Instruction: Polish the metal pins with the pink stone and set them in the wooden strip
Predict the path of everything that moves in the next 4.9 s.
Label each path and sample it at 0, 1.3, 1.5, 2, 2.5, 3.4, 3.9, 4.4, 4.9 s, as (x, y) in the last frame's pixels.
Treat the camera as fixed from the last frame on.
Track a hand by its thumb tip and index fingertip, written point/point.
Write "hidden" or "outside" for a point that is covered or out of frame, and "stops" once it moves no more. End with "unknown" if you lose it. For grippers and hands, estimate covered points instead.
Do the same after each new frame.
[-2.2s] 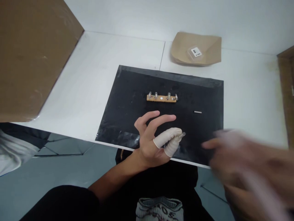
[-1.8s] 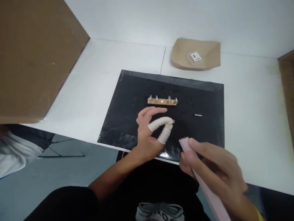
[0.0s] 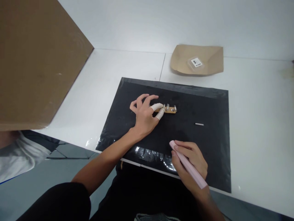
pink polishing stone: (188, 164) (188, 161) (188, 162) (191, 155) (214, 120) (214, 101) (215, 103) stops
left hand: (161, 107)/(162, 108) (162, 109)/(161, 104) (164, 113)/(159, 100) (145, 112)/(145, 101) (150, 114)/(152, 105) (152, 113)/(151, 109) (151, 111)/(151, 109) (151, 110)/(151, 108) (150, 109)/(151, 108)
right hand: (174, 150)/(173, 148) (175, 149)/(173, 147) (176, 149)/(173, 147) (178, 147)/(177, 141) (195, 117)/(197, 111) (197, 105)/(204, 98) (197, 107)/(204, 100) (198, 105)/(203, 100) (196, 106)/(202, 101)

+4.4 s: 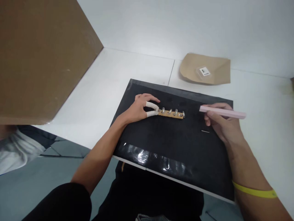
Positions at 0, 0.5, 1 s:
right hand: (206, 113)/(211, 108) (205, 113)/(210, 109) (205, 114)/(211, 102)

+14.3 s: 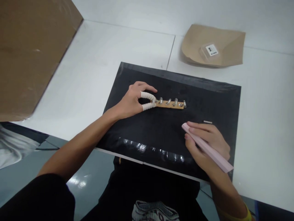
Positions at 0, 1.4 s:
pink polishing stone: (207, 147) (209, 166)
small metal pin: (154, 101) (136, 110)
left hand: (156, 105)/(155, 104) (94, 157)/(154, 123)
right hand: (186, 132)/(186, 131) (194, 152)/(196, 145)

